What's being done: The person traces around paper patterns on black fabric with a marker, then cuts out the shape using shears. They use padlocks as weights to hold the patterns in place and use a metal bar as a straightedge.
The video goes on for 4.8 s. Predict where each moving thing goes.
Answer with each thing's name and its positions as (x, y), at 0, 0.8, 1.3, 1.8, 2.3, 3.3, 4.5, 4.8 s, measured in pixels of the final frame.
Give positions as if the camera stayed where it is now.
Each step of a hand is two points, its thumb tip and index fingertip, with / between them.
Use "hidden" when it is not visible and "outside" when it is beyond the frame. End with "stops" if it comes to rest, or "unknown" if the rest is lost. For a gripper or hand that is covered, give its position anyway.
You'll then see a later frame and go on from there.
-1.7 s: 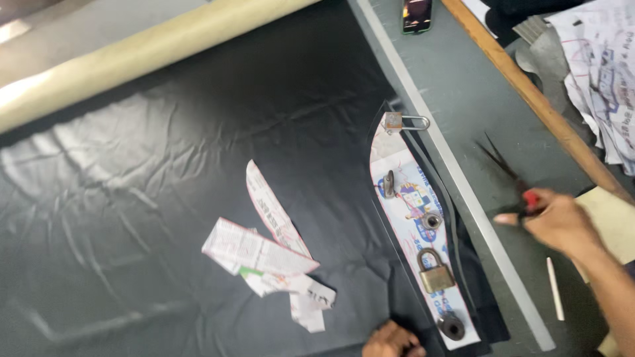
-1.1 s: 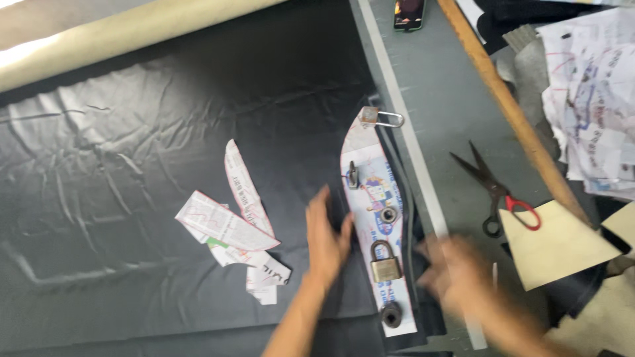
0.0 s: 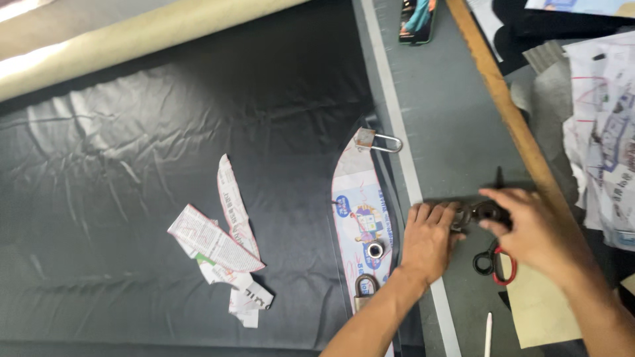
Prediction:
shiny silver padlock: (375, 141) (425, 132) (483, 139) stops
rusty long-shackle padlock: (458, 218) (457, 214) (446, 204) (456, 199) stops
brass padlock: (365, 292) (365, 292) (379, 293) (412, 284) (516, 308) stops
silver metal socket: (375, 250) (440, 258) (481, 259) stops
dark round metal weight: (483, 211) (509, 210) stops
white marking pen: (488, 334) (488, 334) (488, 334) (521, 320) (539, 348) outside outside outside
long paper pattern with blue print: (361, 228) (361, 228) (361, 228) (361, 228) (361, 228) (368, 230) (383, 219) (383, 219)
left hand: (462, 237)/(456, 201) (442, 275)/(440, 263) (435, 295)/(427, 265) (427, 310)/(408, 270) outside/(482, 320) outside/(397, 320) outside/(398, 323) outside/(393, 316)
right hand: (480, 223)/(483, 192) (427, 143)/(427, 118) (461, 214)/(466, 196) (522, 329)/(525, 294) (548, 333)/(538, 310) outside outside (407, 345)/(401, 335)

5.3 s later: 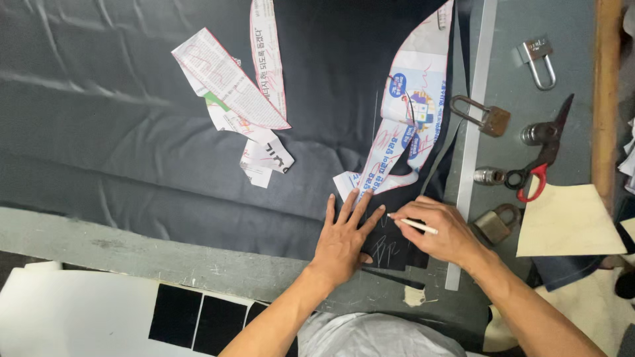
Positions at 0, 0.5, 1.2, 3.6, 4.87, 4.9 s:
white marking pen: (415, 224) (424, 219) (448, 215) (472, 192) stops
cut black fabric piece with cream backing: (401, 198) (401, 198) (401, 198) (401, 198) (379, 195) (374, 196)
left hand: (369, 262)/(385, 205) (370, 261)/(386, 204) (390, 206)/(384, 174) (295, 140)/(296, 102) (350, 243)/(363, 175) (353, 235)/(366, 180)
right hand: (401, 226)/(397, 218) (410, 221)/(404, 214) (430, 222)/(444, 234) (529, 206)/(535, 188) (445, 141)/(591, 58) (442, 90)/outside

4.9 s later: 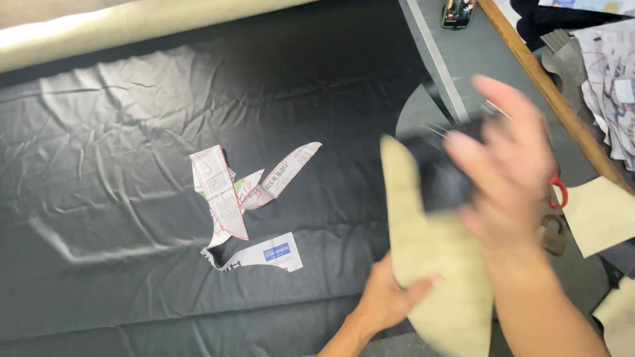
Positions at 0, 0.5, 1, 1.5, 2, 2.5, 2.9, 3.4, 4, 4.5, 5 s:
rusty long-shackle padlock: (480, 145) (480, 145) (480, 145) (480, 145) (480, 145) (480, 145) (480, 145) (470, 128) (452, 124) (360, 125) (364, 111)
brass padlock: (553, 236) (553, 236) (553, 236) (553, 236) (538, 214) (386, 193) (381, 192) stops
cut black fabric piece with cream backing: (437, 243) (374, 199) (380, 195) (382, 191) (379, 180) stops
left hand: (436, 280)/(422, 236) (367, 235)/(345, 212) (361, 222)/(355, 208) (366, 218)/(359, 204) (367, 216)/(359, 201) (368, 217)/(361, 202) (369, 215)/(362, 199) (396, 242)/(387, 219) (400, 253)/(391, 233) (400, 271)/(391, 255) (389, 265)/(388, 257)
right hand: (455, 161)/(492, 105) (394, 267)/(406, 236) (402, 266)/(422, 236) (477, 236)/(497, 216) (531, 229)/(538, 209) (390, 209)/(383, 189) (470, 181)/(478, 165) (477, 147)/(485, 120) (470, 132)/(460, 113) (368, 115)/(347, 118) (383, 184)/(364, 171)

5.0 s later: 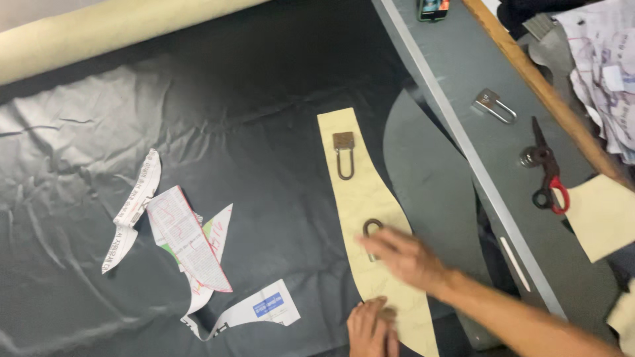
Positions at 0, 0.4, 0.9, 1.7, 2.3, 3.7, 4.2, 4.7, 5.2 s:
red and black shears: (549, 171) (549, 171) (562, 167) (573, 275) hidden outside outside outside outside
rusty long-shackle padlock: (343, 152) (343, 152) (343, 152) (333, 134) (337, 138) stops
brass padlock: (373, 236) (379, 230) (362, 214) (370, 217) stops
left hand: (392, 324)/(389, 313) (388, 258)/(374, 222) (378, 231)/(367, 194) (346, 138)/(325, 113) (421, 318)/(421, 271) (420, 336)/(415, 278) (418, 336)/(413, 276) (413, 319)/(415, 279) (412, 330)/(412, 277)
right hand: (381, 246)/(356, 234) (442, 259)/(433, 247) (546, 209)/(554, 188) (560, 320)/(561, 277) unknown

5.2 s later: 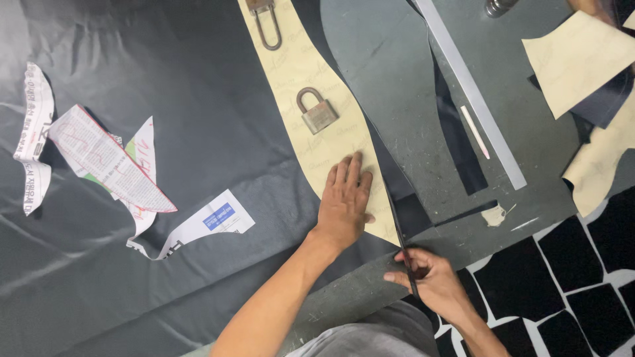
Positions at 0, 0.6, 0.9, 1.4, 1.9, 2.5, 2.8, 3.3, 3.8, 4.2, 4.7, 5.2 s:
red and black shears: (403, 248) (399, 230) (395, 217) (389, 212) (385, 205) (384, 190) (381, 179) (383, 164) (384, 151) (380, 139) (373, 126) (367, 115)
left hand: (371, 220)/(367, 169) (371, 219)/(365, 172) (370, 219)/(364, 170) (373, 197)/(360, 152) (365, 187)/(347, 148) (359, 181)/(342, 145) (335, 137)/(323, 111) (331, 106)/(326, 89) (332, 112)/(317, 84) (330, 108)/(315, 83) (326, 106)/(311, 82) (324, 109)/(312, 83)
right hand: (388, 279)/(398, 267) (384, 260)/(390, 253) (381, 250)/(388, 243) (377, 245)/(382, 235) (371, 233)/(376, 224) (370, 220)/(377, 212) (371, 213)/(378, 204) (373, 196)/(380, 189) (379, 184)/(386, 177) (381, 175)/(387, 170) (371, 159)/(380, 153) (362, 147)/(371, 143)

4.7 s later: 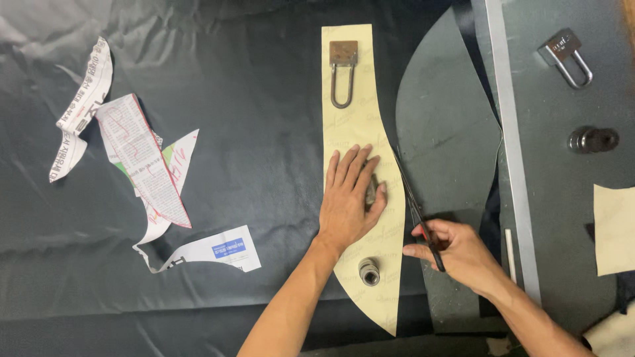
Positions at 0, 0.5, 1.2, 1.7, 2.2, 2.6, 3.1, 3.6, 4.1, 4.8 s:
red and black shears: (417, 213) (415, 202) (412, 193) (411, 193) (405, 179) (399, 171) (397, 158) (394, 152) (391, 135) (384, 101)
left hand: (382, 188)/(376, 159) (378, 190)/(377, 161) (365, 77)/(358, 46) (372, 57)/(371, 32) (377, 54)/(379, 35) (377, 53)/(382, 35) (375, 49)/(381, 31) (375, 47)/(380, 31) (373, 45)/(378, 26) (370, 46)/(373, 15)
right hand: (404, 248)/(414, 240) (400, 234)/(409, 228) (395, 226)/(402, 223) (390, 217)/(399, 217) (385, 203)/(394, 207) (376, 195)/(384, 200) (375, 179)/(381, 181) (374, 169)/(377, 171) (369, 151)/(373, 155) (362, 117)/(370, 125)

